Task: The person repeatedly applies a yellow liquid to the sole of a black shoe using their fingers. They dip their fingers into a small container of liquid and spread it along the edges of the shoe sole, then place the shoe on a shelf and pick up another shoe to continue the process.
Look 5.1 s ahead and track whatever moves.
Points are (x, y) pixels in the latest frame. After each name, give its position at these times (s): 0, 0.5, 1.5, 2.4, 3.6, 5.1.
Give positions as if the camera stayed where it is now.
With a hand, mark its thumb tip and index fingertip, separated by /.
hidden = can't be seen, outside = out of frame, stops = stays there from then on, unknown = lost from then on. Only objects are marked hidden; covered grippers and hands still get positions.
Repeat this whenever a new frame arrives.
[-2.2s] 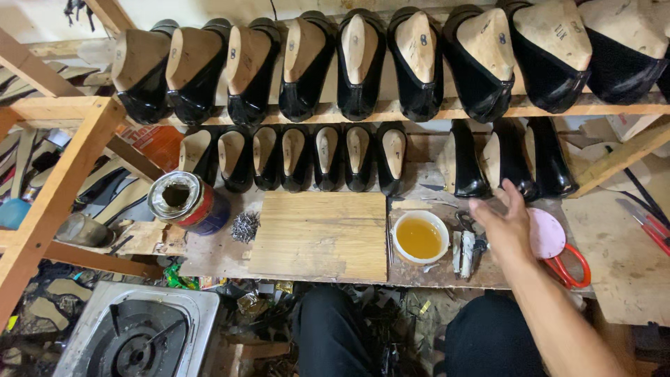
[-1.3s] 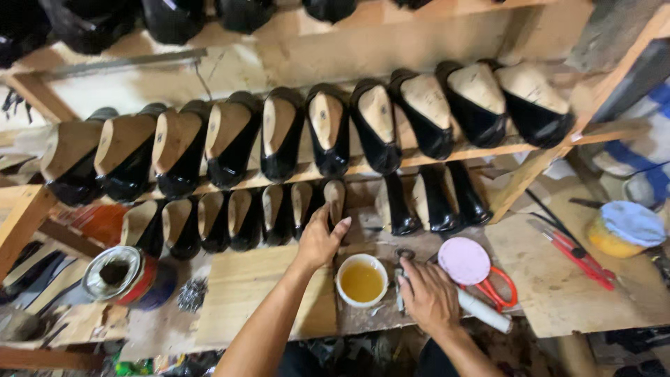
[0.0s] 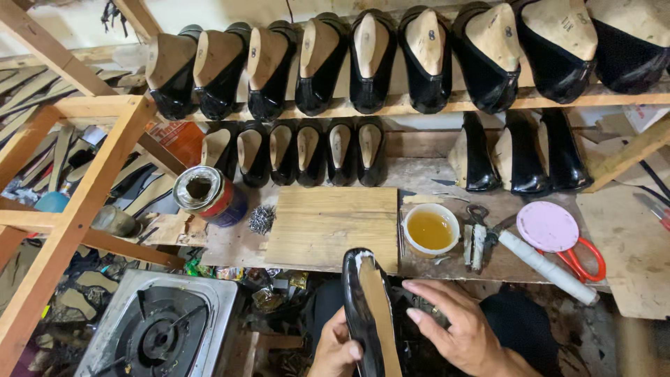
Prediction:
black shoe on a wooden last: (371, 312) (392, 341) (387, 334) (400, 342) (408, 347) (397, 337)
left hand: (359, 338)/(372, 294) (354, 359)/(394, 322) (367, 344)/(370, 298) (384, 358)/(383, 305) (395, 367)/(388, 312) (377, 342)/(378, 299)
right hand: (415, 311)/(411, 282) (418, 290)/(392, 280) (419, 257)/(431, 226) (419, 321)/(403, 296) (426, 323)/(411, 299) (402, 334)/(387, 306)

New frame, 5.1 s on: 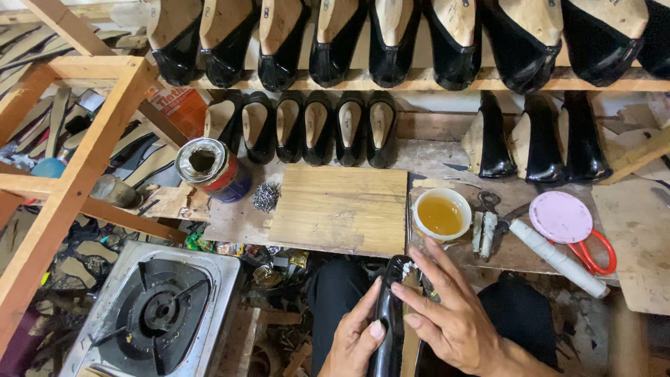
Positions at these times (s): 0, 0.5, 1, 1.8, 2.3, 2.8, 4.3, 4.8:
black shoe on a wooden last: (398, 319) (396, 323) (388, 318) (379, 299) (394, 298) (379, 298) (405, 301) (401, 299)
left hand: (380, 324)/(381, 282) (378, 320)/(385, 284) (363, 301)/(378, 283) (357, 302)/(365, 271) (374, 300)/(374, 266) (354, 290)/(366, 264) (386, 283)/(397, 262) (379, 278)/(396, 259)
right hand: (406, 318)/(393, 290) (411, 330)/(396, 310) (414, 339)/(404, 322) (423, 306)/(417, 299) (400, 366)/(387, 346) (424, 248)/(434, 223) outside/(395, 367) (407, 376)/(397, 363)

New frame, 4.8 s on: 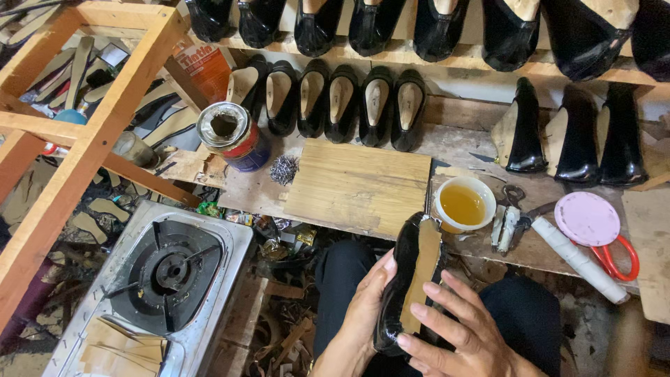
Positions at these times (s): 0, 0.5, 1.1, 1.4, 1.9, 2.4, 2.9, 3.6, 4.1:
black shoe on a wooden last: (411, 285) (403, 279) (385, 266) (353, 278) (375, 288) (397, 289) (401, 293) (408, 296) (409, 296)
left hand: (391, 262)/(409, 245) (386, 260)/(396, 238) (367, 273)/(363, 237) (322, 262)/(370, 254) (338, 286)/(373, 261) (365, 298)/(384, 262) (372, 296)/(390, 268) (381, 301)/(397, 270) (383, 298)/(398, 271)
right hand: (411, 360)/(403, 346) (417, 365)/(411, 348) (423, 356)/(437, 307) (432, 329)/(458, 263) (446, 232)/(461, 209) (447, 271)/(434, 246) (434, 271)/(424, 246) (444, 274)/(437, 251) (435, 277)/(431, 255)

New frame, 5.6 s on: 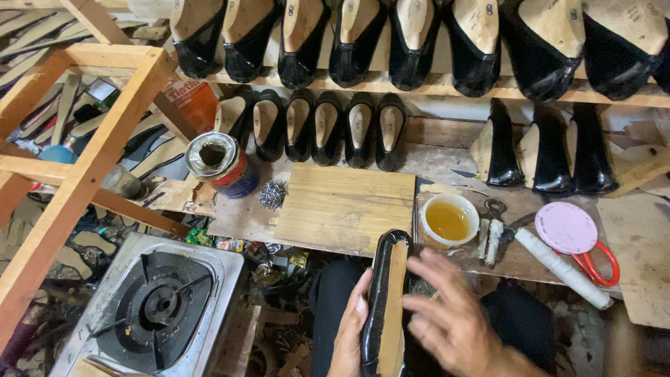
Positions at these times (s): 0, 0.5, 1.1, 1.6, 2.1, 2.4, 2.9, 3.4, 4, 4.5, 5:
black shoe on a wooden last: (386, 306) (399, 305) (405, 315) (375, 312) (386, 308) (378, 308) (370, 303) (377, 296) (398, 290) (408, 295) (406, 293)
left hand: (358, 300)/(373, 273) (373, 295)/(384, 269) (375, 310)/(389, 282) (340, 314)/(366, 278) (356, 304)/(381, 273) (348, 296)/(371, 271) (336, 295)/(361, 263) (349, 287)/(362, 256) (377, 275)/(386, 250) (385, 275)/(393, 253) (379, 270)/(395, 252)
right hand: (418, 318)/(412, 307) (400, 361)/(388, 342) (428, 291)/(419, 272) (444, 241)/(452, 229) (420, 304)/(402, 289) (394, 359)/(385, 333) (434, 245)/(444, 229) (442, 266)/(446, 281) (413, 336)/(396, 312) (415, 364)/(400, 347) (407, 371)/(394, 350)

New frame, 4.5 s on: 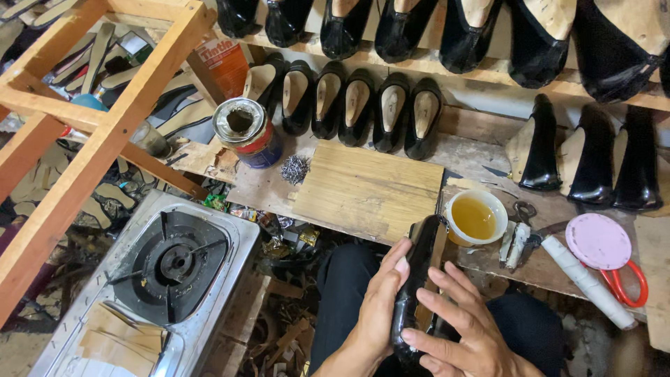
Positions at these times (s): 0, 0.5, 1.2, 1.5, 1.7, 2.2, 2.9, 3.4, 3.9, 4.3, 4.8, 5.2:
black shoe on a wooden last: (419, 288) (417, 285) (411, 281) (408, 281) (407, 284) (404, 281) (379, 285) (389, 289) (379, 271) (358, 254) (376, 277) (370, 277)
left hand: (398, 265)/(409, 244) (393, 259)/(411, 243) (381, 252)/(414, 243) (376, 257)/(403, 242) (377, 261)/(398, 241) (381, 271)/(391, 239) (349, 280)/(366, 246) (354, 284)/(384, 254) (350, 265)/(367, 240) (349, 273)/(344, 236) (357, 268)/(363, 243) (349, 267)/(357, 244)
right hand: (419, 357)/(406, 338) (410, 362)/(400, 340) (403, 361)/(395, 338) (403, 359)/(398, 339) (404, 361)/(399, 338) (409, 361)/(400, 338) (452, 239)/(470, 211) (463, 272)/(436, 262) (386, 358)/(379, 331) (407, 343)/(381, 340) outside/(373, 339) outside/(378, 334)

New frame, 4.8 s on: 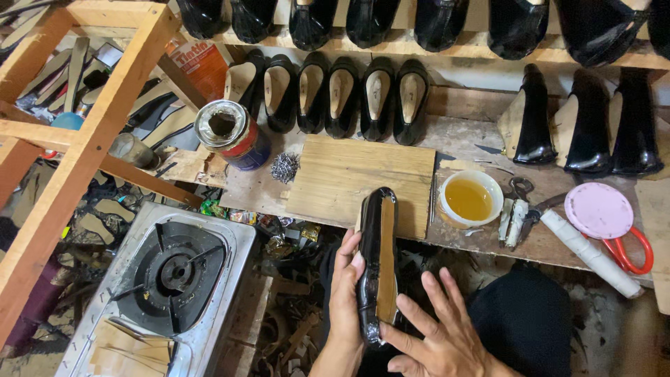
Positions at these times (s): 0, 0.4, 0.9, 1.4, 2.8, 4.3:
black shoe on a wooden last: (377, 267) (370, 268) (339, 249) (365, 269) (357, 265) (478, 129)
left hand: (356, 260)/(361, 234) (348, 261)/(354, 236) (344, 283)/(326, 243) (346, 274)/(347, 239) (316, 284)/(349, 267) (474, 99)/(474, 102)
right hand: (390, 367)/(379, 329) (391, 369)/(382, 324) (413, 345)/(389, 337) (393, 369)/(385, 344) (426, 315)/(429, 251) (628, 204)/(632, 198)

